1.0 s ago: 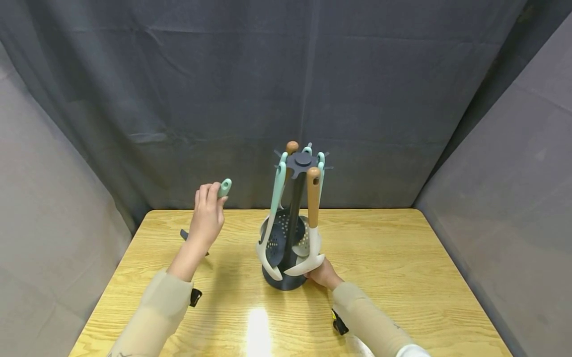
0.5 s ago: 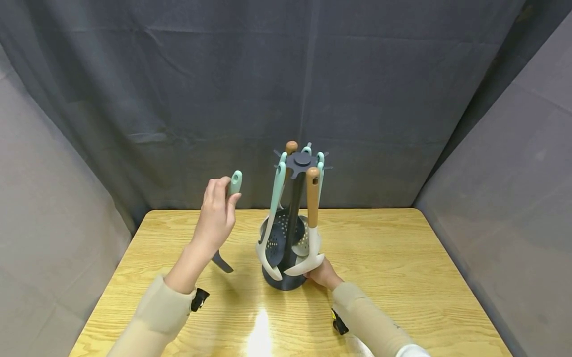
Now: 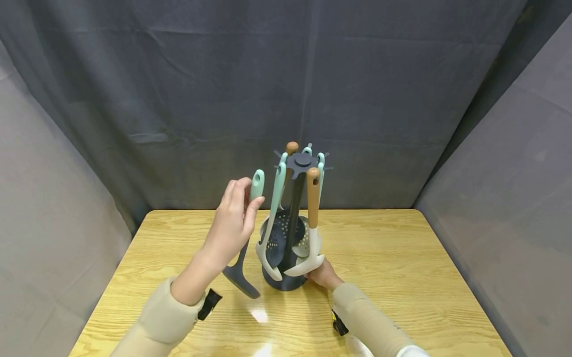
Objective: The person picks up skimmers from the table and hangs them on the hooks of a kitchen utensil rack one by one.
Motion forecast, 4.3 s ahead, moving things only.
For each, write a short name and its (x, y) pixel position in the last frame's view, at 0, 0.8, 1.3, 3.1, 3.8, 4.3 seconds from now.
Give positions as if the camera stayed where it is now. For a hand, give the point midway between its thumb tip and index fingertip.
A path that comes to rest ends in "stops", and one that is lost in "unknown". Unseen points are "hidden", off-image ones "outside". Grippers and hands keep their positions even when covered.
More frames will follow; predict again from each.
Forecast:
dark gray skimmer with mint green handle: (247, 236) (273, 242) (278, 240) (287, 235) stops
left hand: (268, 192) (295, 196) (300, 194) stops

